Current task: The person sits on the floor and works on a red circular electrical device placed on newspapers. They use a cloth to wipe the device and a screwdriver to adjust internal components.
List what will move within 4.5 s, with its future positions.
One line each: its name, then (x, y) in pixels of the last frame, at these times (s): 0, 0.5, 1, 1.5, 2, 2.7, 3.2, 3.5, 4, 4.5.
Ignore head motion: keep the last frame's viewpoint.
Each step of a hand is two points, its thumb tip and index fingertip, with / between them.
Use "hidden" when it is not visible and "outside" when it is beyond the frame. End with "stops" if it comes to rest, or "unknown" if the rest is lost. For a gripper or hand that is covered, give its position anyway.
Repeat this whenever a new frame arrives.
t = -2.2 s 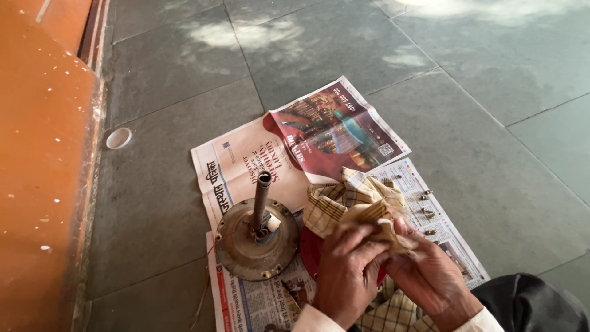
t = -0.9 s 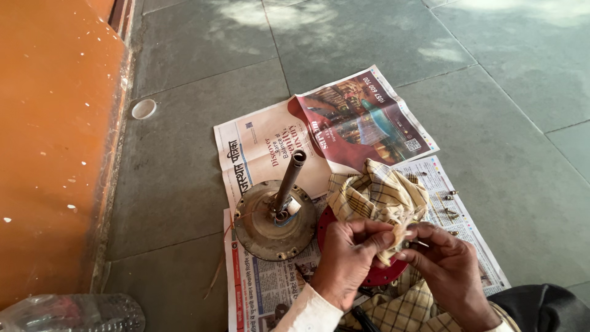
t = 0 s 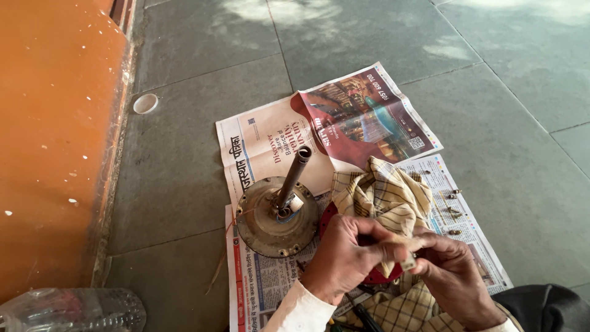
yellow checked cloth with frayed edge: (384, 198) (380, 204) (380, 203) (385, 202) (382, 203) (380, 201) (372, 204) (370, 202) stops
white plastic ring with terminal block: (408, 261) (410, 259) (411, 257) (412, 256) (420, 261) (405, 260) (413, 255) (409, 247) (401, 249) (393, 252)
left hand: (406, 245)/(403, 239) (415, 254)/(423, 239) (400, 264)/(408, 246) (400, 256)/(396, 243) (412, 263)/(420, 247) (392, 256)/(391, 247) (387, 251)/(386, 235) (355, 224)/(353, 227) (396, 259)/(394, 252) (391, 252)/(386, 251)
right hand: (416, 264)/(405, 250) (428, 254)/(417, 236) (433, 236)/(414, 223) (421, 239)/(401, 235) (428, 243)/(403, 232) (416, 241)/(397, 234) (420, 244)/(404, 230) (424, 237)/(400, 225) (418, 243)/(409, 236) (410, 241)/(408, 239)

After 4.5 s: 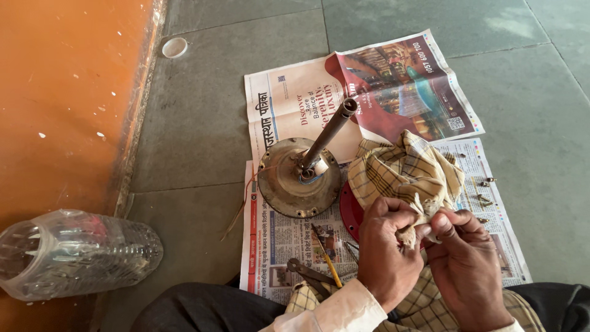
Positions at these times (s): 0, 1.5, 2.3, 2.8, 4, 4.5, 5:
white plastic ring with terminal block: (425, 230) (437, 225) (429, 219) (439, 220) (441, 223) (437, 227) (437, 226)
left hand: (427, 229)/(421, 227) (404, 233)/(426, 216) (413, 227)/(423, 209) (418, 225)/(420, 212) (390, 211)/(398, 199) (425, 225)/(424, 217) (421, 234)/(428, 219)
right hand: (446, 221)/(444, 219) (450, 217)/(440, 198) (446, 221)/(441, 207) (453, 217)/(444, 204) (456, 216)/(447, 206) (446, 219)/(436, 199) (441, 225)/(435, 209)

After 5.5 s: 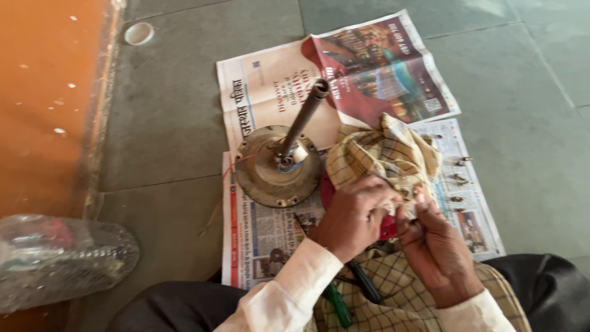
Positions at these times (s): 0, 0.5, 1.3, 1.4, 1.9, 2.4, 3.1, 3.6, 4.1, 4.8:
yellow checked cloth with frayed edge: (387, 159) (390, 155) (389, 158) (390, 157) (396, 160) (399, 154) (398, 157) (400, 160) (403, 162) (408, 164)
white plastic ring with terminal block: (410, 207) (402, 195) (391, 204) (390, 205) (414, 190) (410, 188) (410, 203) (402, 217) (414, 215) (438, 213)
left hand: (388, 203)/(399, 196) (396, 208)/(407, 194) (392, 195)/(377, 185) (393, 196)/(377, 187) (368, 177)/(361, 179) (393, 192)/(391, 178) (403, 195)/(396, 180) (401, 212)/(392, 191) (402, 213)/(390, 195) (404, 182)/(398, 184)
right hand: (422, 201)/(416, 188) (413, 202)/(407, 186) (393, 217)/(393, 190) (394, 217)/(392, 191) (418, 201)/(416, 177) (417, 204)/(418, 173) (414, 219)/(414, 197) (411, 229)/(407, 209) (417, 225)/(417, 207) (429, 221)/(433, 203)

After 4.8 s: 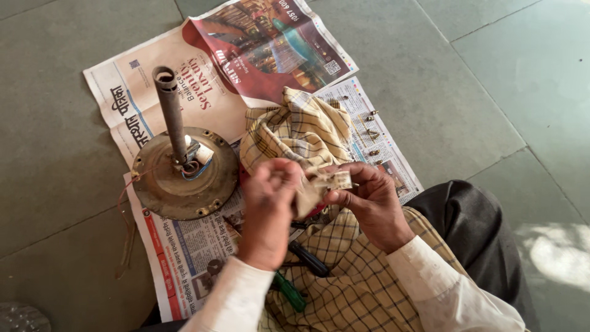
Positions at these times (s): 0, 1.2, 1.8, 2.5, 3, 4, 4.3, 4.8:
white plastic ring with terminal block: (339, 182) (342, 187) (333, 191) (321, 190) (335, 192) (343, 183) (341, 183) (342, 193)
left hand: (297, 163)/(295, 165) (348, 206)/(332, 154) (307, 192)/(297, 163) (300, 172)/(300, 161) (323, 209)/(331, 185) (332, 193)/(333, 190) (327, 194)/(324, 177) (328, 195)/(330, 186)
right hand: (333, 193)/(333, 174) (359, 183)/(338, 173) (350, 193)/(328, 186) (327, 211)/(321, 191) (334, 200)/(333, 185) (338, 193)/(346, 186) (338, 194)/(343, 187) (332, 205)/(341, 198)

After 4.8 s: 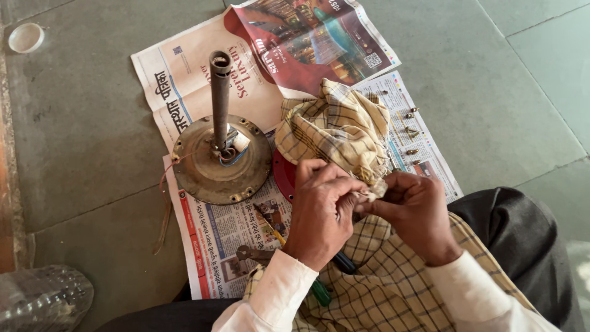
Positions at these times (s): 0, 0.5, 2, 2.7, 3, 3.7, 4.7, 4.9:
white plastic ring with terminal block: (374, 192) (374, 189) (374, 197) (374, 201) (367, 202) (367, 205) (355, 217) (365, 198)
left hand: (361, 193)/(363, 184) (354, 189)/(360, 182) (353, 203)/(354, 196) (357, 211)/(359, 205) (347, 198)/(346, 195) (331, 169)/(327, 163) (366, 213)/(349, 194) (372, 203)/(355, 184)
right hand: (363, 204)/(372, 197) (359, 208)/(364, 194) (368, 215)/(369, 188) (360, 216)/(362, 189) (354, 220)/(360, 195) (368, 212)/(364, 190) (361, 217)/(362, 194) (359, 211)/(362, 186)

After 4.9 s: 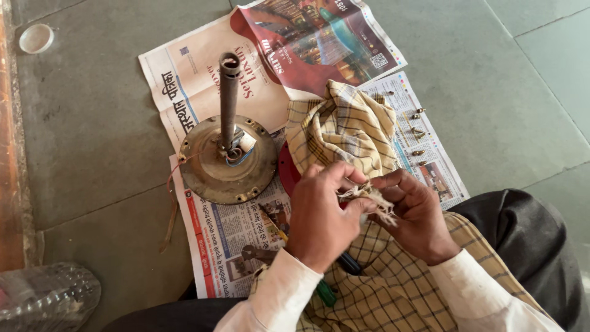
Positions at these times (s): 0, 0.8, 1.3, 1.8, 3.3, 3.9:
yellow checked cloth with frayed edge: (343, 135) (342, 131) (341, 134) (338, 134) (342, 131) (391, 81)
white plastic ring with terminal block: (372, 199) (375, 183) (376, 183) (378, 183) (380, 174) (383, 172)
left hand: (378, 204)/(361, 185) (367, 189)/(357, 174) (358, 200)/(353, 181) (368, 182)/(358, 170) (286, 145)/(280, 140) (376, 46)/(387, 45)
right hand: (365, 212)/(369, 187) (362, 203)/(376, 160) (361, 205)/(376, 165) (363, 198)/(380, 161) (383, 183)/(382, 148) (389, 185)/(385, 149)

